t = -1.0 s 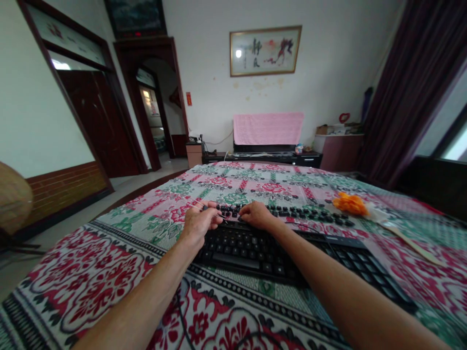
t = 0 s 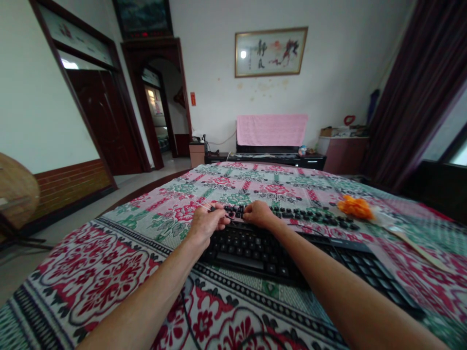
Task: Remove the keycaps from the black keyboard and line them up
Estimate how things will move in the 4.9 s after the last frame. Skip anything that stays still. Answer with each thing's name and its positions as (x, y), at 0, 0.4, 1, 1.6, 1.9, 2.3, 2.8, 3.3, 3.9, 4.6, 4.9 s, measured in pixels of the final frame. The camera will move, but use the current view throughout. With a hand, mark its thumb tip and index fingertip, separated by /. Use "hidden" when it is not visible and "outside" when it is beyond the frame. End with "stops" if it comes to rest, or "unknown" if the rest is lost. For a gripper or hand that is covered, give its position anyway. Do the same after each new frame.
keycap puller: (216, 212) (223, 213) (230, 215) (240, 217) (237, 219) (227, 219) (239, 219) (234, 216) (227, 210) (223, 206) (221, 205)
black keycap: hidden hidden hidden hidden hidden hidden hidden hidden (241, 225) (254, 217) (249, 215)
left hand: (228, 212)/(223, 208) (237, 222)/(233, 216) (242, 219)/(237, 220) (247, 225)/(248, 222) (243, 226)/(244, 221) (240, 224)/(236, 219) (244, 223)/(244, 219) (240, 221)/(240, 217) (239, 212)/(235, 209) (235, 204)/(229, 203) (233, 204)/(228, 204)
right hand: (248, 216)/(246, 218) (257, 221)/(259, 227) (257, 222)/(259, 229) (258, 222)/(258, 228) (259, 222)/(258, 229) (258, 222)/(258, 229) (258, 222)/(258, 227) (259, 222)/(258, 228) (246, 231)/(243, 229) (259, 221)/(252, 219) (252, 217)/(250, 216)

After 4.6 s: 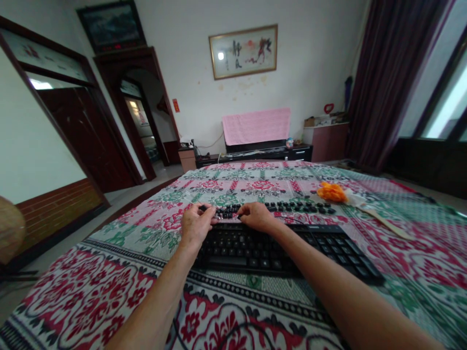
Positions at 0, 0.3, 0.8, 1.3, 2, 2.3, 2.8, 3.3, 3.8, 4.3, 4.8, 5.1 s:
keycap puller: (205, 210) (203, 209) (203, 210) (204, 210) (205, 210) (207, 211) (209, 212) (220, 219) (229, 220) (226, 221) (222, 222) (216, 221)
left hand: (215, 206)/(212, 206) (214, 206)/(211, 207) (214, 208)/(211, 207) (214, 208)/(212, 208) (216, 209)/(214, 208) (217, 211)/(215, 210) (218, 211)/(216, 210) (229, 222)/(228, 219) (236, 222)/(234, 221) (234, 224)/(233, 223) (229, 224)/(228, 219) (229, 225)/(226, 220)
right hand: (243, 219)/(237, 217) (238, 216)/(236, 215) (240, 217)/(237, 215) (239, 216)/(237, 216) (239, 217)/(239, 218) (239, 216)/(236, 215) (239, 213)/(237, 212) (250, 221)/(251, 224) stops

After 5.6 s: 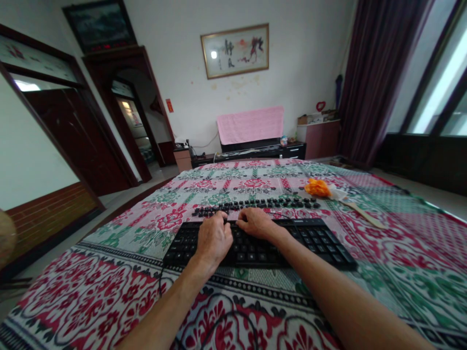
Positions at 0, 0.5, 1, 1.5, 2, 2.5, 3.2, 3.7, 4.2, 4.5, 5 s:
keycap puller: (225, 223) (208, 217) (207, 214) (210, 211) (204, 210) (201, 208) (202, 209) (202, 210) (206, 213) (211, 216) (214, 216)
black keycap: hidden hidden (222, 225) (228, 219) (234, 211) (235, 215) (234, 212) (233, 212) hidden hidden hidden
left hand: (228, 224)/(228, 218) (216, 219)/(215, 214) (218, 213)/(215, 210) (220, 208)/(217, 206) (213, 206)/(209, 205) (211, 205)/(209, 204) (212, 206)/(210, 206) (212, 207)/(210, 206) (216, 212)/(215, 209) (222, 216)/(220, 213) (222, 219)/(222, 217)
right hand: (239, 222)/(241, 224) (240, 221)/(240, 224) (227, 229)/(225, 228) (234, 223)/(227, 221) (238, 213)/(235, 214) (240, 216)/(236, 212) (236, 213)/(236, 215) (236, 212)/(235, 214) (237, 211)/(238, 215) (246, 222)/(252, 227) (242, 219)/(244, 225)

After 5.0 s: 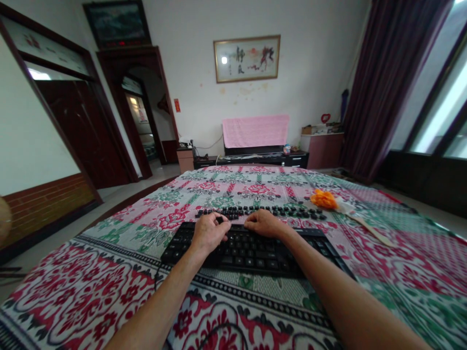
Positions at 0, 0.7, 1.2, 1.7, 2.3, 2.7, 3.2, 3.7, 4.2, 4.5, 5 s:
keycap puller: (220, 220) (227, 224) (220, 222) (213, 221) (245, 224) (211, 219) (210, 215) stops
black keycap: hidden hidden hidden hidden hidden hidden (226, 229) (231, 219) (237, 212) (245, 217) (244, 220)
left hand: (228, 224)/(227, 222) (232, 226)/(232, 225) (226, 227)/(228, 222) (224, 225)/(221, 221) (239, 235)/(242, 225) (222, 221)/(219, 216) (222, 216)/(218, 213) (229, 213)/(225, 212) (223, 209)/(220, 207) (222, 209)/(218, 208) (224, 212)/(221, 211)
right hand: (247, 225)/(248, 231) (248, 225)/(247, 230) (247, 225)/(247, 230) (248, 225)/(247, 230) (248, 225)/(247, 231) (246, 223)/(242, 226) (232, 231)/(231, 231) (235, 222)/(234, 221) (240, 219)/(235, 213) (248, 220)/(244, 219) (249, 222)/(245, 223)

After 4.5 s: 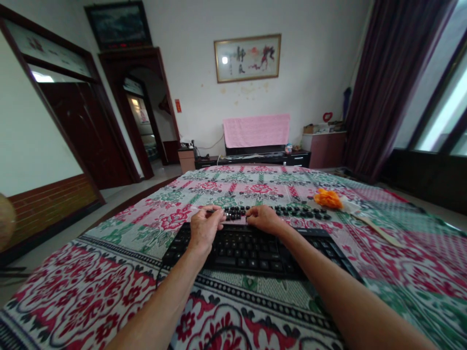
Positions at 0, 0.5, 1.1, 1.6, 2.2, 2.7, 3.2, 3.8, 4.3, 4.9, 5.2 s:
black keyboard: (253, 253) (253, 253) (253, 253) (253, 253) (250, 252) (246, 251) stops
keycap puller: (211, 213) (214, 213) (214, 213) (214, 214) (224, 221) (227, 220) (233, 225) (218, 221) (237, 227) (216, 216) (217, 216)
left hand: (225, 209)/(220, 208) (227, 211)/(223, 210) (227, 211)/(224, 211) (227, 213)/(226, 212) (235, 224)/(233, 223) (234, 224)/(234, 224) (236, 227)/(236, 225) (229, 227)/(227, 220) (239, 230)/(239, 220) (226, 219)/(223, 213) (228, 217)/(224, 212)
right hand: (251, 219)/(246, 219) (251, 222)/(247, 223) (249, 218)/(245, 219) (250, 214)/(251, 219) (257, 225)/(259, 234) (253, 225)/(253, 231) (253, 225)/(253, 231) (253, 225)/(253, 231) (253, 225)/(252, 231) (241, 232)/(236, 227) (237, 233)/(235, 232)

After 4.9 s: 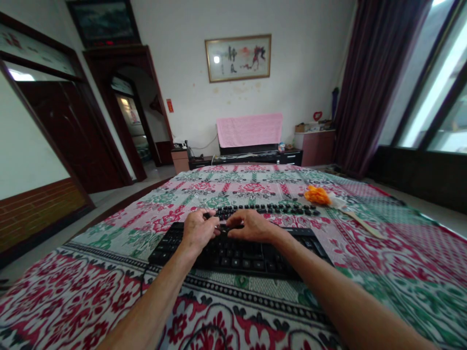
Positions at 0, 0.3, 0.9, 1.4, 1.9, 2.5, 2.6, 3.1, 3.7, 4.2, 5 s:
black keyboard: (236, 250) (236, 250) (236, 250) (236, 250) (236, 250) (236, 250) (236, 250) (236, 250) (236, 250) (237, 249) (237, 270)
black keycap: (225, 228) (223, 230) (228, 222) (235, 216) (244, 216) (244, 217) (245, 217) (243, 216) (249, 213) hidden hidden
left hand: (218, 219)/(215, 213) (219, 217)/(216, 212) (226, 214)/(224, 210) (221, 207)/(218, 205) (224, 214)/(221, 211) (220, 213)/(219, 212) (220, 214)/(219, 212) (220, 214)/(219, 213) (221, 216)/(220, 215) (221, 217)/(219, 216) (215, 217)/(213, 214)
right hand: (232, 232)/(228, 227) (229, 233)/(227, 232) (232, 224)/(230, 222) (241, 219)/(236, 218) (248, 218)/(246, 219) (248, 218)/(247, 220) (248, 218)/(248, 219) (248, 217)/(248, 220) (254, 212)/(250, 215) (260, 219)/(259, 226) (253, 232)/(266, 247)

